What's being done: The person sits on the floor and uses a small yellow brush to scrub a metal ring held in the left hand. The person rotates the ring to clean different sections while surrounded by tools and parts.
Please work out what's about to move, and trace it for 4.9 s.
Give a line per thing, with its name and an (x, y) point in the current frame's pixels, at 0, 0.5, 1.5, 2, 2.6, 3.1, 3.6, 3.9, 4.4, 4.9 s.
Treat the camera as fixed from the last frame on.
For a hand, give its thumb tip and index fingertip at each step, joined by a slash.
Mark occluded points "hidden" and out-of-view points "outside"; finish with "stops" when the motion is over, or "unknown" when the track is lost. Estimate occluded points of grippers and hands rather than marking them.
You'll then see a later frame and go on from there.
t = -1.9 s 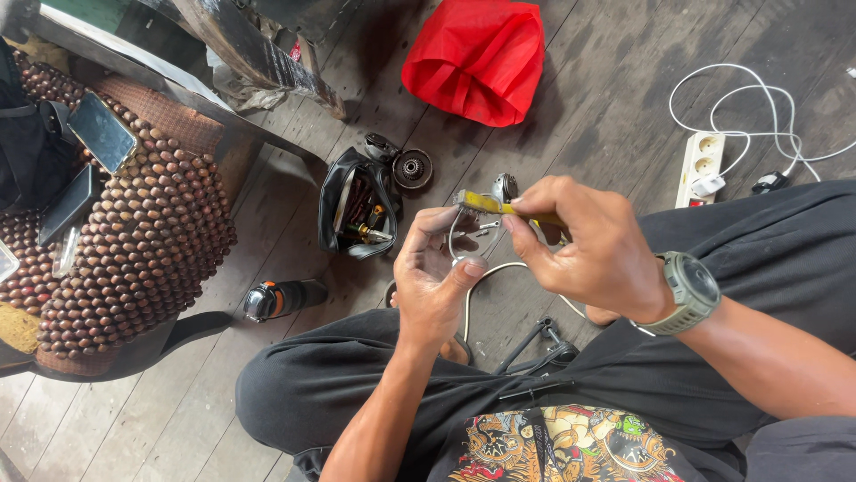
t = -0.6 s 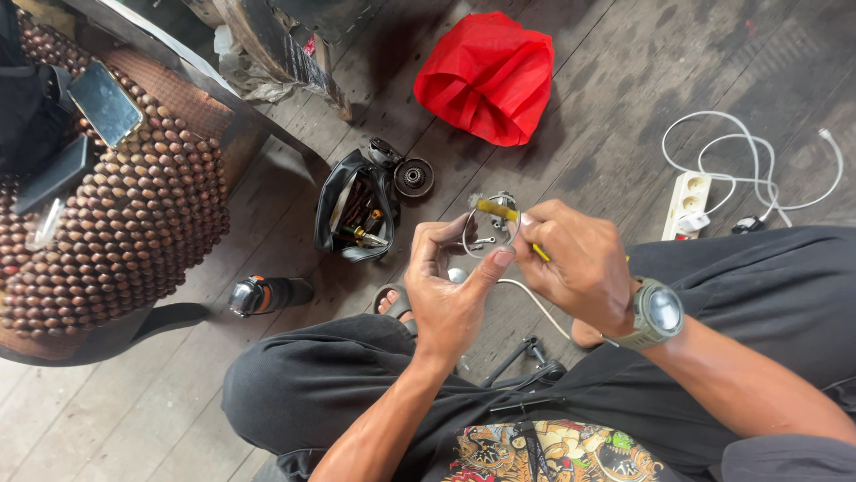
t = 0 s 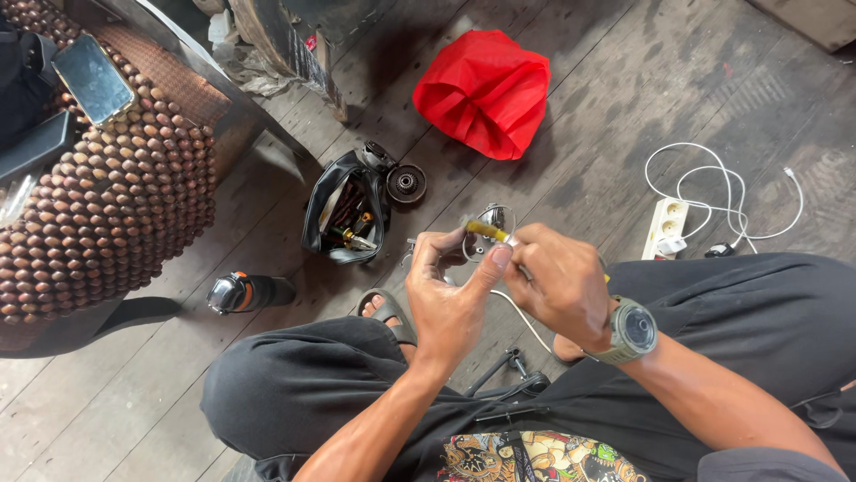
yellow-handled wire brush: (496, 233) (504, 226) (515, 228) (494, 239) (504, 229) (502, 227) stops
left hand: (508, 253)/(471, 236) (505, 251)/(473, 235) (520, 272)/(481, 232) (522, 264)/(483, 238) (514, 264)/(474, 244) (513, 264)/(475, 244) (513, 261)/(473, 243) (511, 261)/(472, 244) stops
right hand: (506, 247)/(516, 265) (516, 232)/(517, 221) (524, 234)/(519, 205) (502, 254)/(510, 261) (512, 242)/(520, 258) stops

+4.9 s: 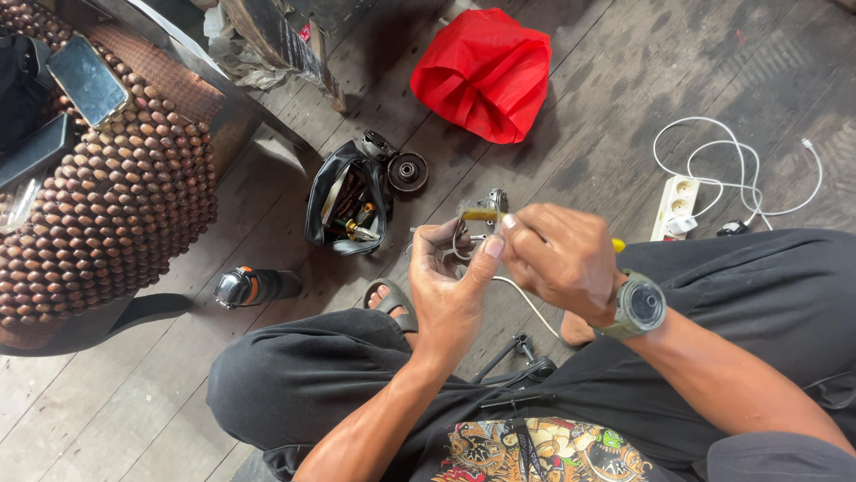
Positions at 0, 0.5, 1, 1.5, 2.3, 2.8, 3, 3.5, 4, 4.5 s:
yellow-handled wire brush: (491, 216) (495, 211) (523, 198) (516, 192) (488, 224) (487, 229) (489, 228) (500, 233) (492, 234) (502, 228)
thin metal ring: (469, 236) (461, 233) (463, 214) (467, 219) (443, 246) (441, 243) (449, 236) (465, 234) (484, 243) (478, 240)
left hand: (502, 247)/(465, 232) (488, 235)/(462, 225) (428, 214)/(492, 218) (438, 213)/(494, 210) (413, 241)/(433, 212) (404, 242)/(441, 205) (427, 236)/(434, 188) (510, 270)/(417, 181) (526, 276)/(429, 176) (522, 278)/(420, 177)
right hand: (506, 227)/(510, 245) (510, 224)/(514, 237) (532, 204)/(539, 198) (529, 201)/(533, 193) (505, 237)/(508, 231) (497, 241)/(498, 231) (500, 239)/(501, 229) (508, 241)/(517, 239) (495, 258)/(515, 247) (513, 233)/(529, 236)

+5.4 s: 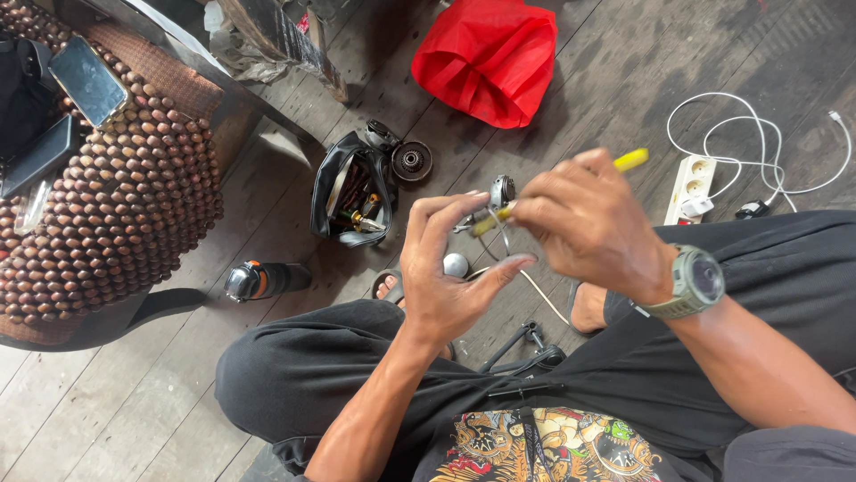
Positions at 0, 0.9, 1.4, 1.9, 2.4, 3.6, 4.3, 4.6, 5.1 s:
yellow-handled wire brush: (500, 217) (513, 205) (502, 221) (494, 238) (502, 226) (496, 232) (498, 222) (496, 231) (493, 230)
left hand: (531, 257)/(479, 196) (528, 256)/(484, 200) (531, 260)/(486, 201) (533, 262)/(492, 204) (532, 262)/(488, 202) (536, 256)/(486, 193) (533, 261)/(451, 184) (533, 262)/(451, 185) (530, 260)/(442, 181)
right hand: (511, 208)/(506, 214) (526, 196)/(543, 218) (516, 214)/(534, 235) (514, 234)/(532, 253) (518, 220)/(536, 237) (511, 223)/(532, 241) (513, 221)/(535, 238) (508, 228)/(532, 243) (501, 236)/(529, 238)

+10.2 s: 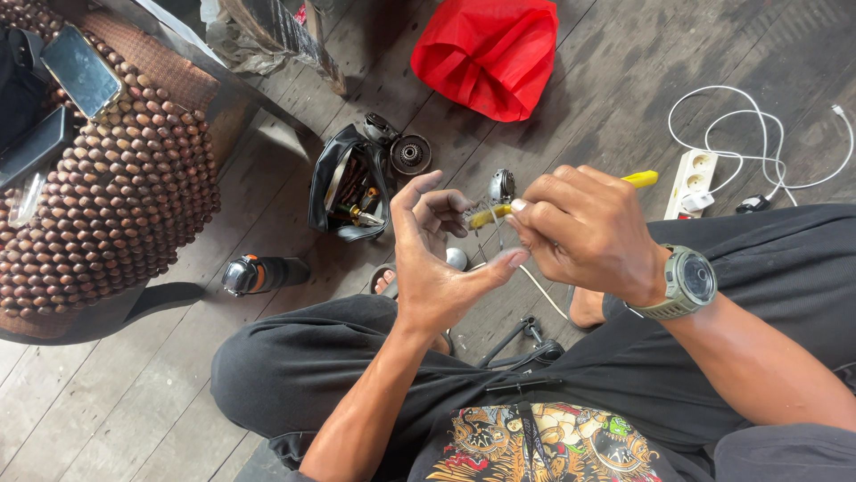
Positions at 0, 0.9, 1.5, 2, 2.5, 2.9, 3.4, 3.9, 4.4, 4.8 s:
yellow-handled wire brush: (498, 212) (494, 218) (494, 216) (494, 212) (495, 212) (494, 210) (495, 217) (511, 200) (502, 213) (503, 208)
thin metal ring: (487, 230) (486, 227) (482, 224) (477, 221) (477, 220) (477, 217) (480, 224) (474, 220) (471, 219) (478, 221)
left hand: (522, 258)/(433, 176) (522, 254)/(433, 178) (518, 246)/(444, 181) (515, 236)/(467, 187) (509, 236)/(474, 198) (507, 230)/(478, 200) (515, 241)/(476, 202) (503, 237)/(469, 212) (503, 234)/(464, 209) (506, 231)/(474, 211)
right hand: (510, 214)/(532, 229) (503, 224)/(523, 228) (503, 221)/(524, 226) (508, 215)/(518, 220) (511, 213)/(519, 221) (508, 211)/(518, 220) (500, 225)/(518, 227) (518, 198)/(531, 216) (509, 210)/(525, 229) (511, 206)/(531, 224)

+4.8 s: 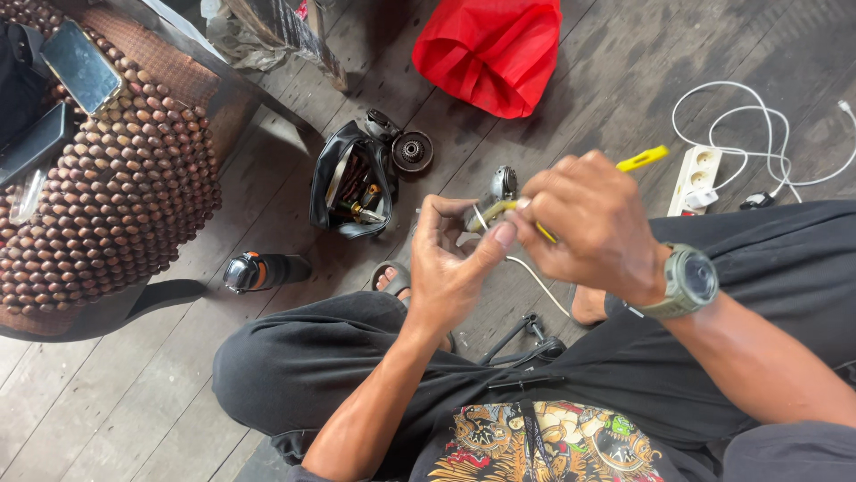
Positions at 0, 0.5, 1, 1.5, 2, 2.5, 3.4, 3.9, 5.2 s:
yellow-handled wire brush: (504, 206) (502, 212) (511, 199) (501, 216) (519, 192) (511, 200) (499, 218) (517, 188) (506, 210)
thin metal ring: (479, 220) (480, 233) (483, 236) (493, 238) (483, 236) stops
left hand: (507, 230)/(475, 210) (463, 204)/(479, 216) (457, 205)/(481, 220) (469, 212)/(486, 220) (460, 209)/(487, 222) (463, 213)/(491, 223) (464, 212)/(498, 224) (451, 207)/(485, 225) (453, 207)/(494, 222)
right hand: (513, 205)/(533, 223) (511, 207)/(527, 222) (525, 195)/(543, 212) (517, 212)/(528, 224) (534, 188)/(556, 202) (525, 194)/(551, 208) (509, 206)/(537, 226) (521, 181)/(553, 200) (516, 203)/(542, 217)

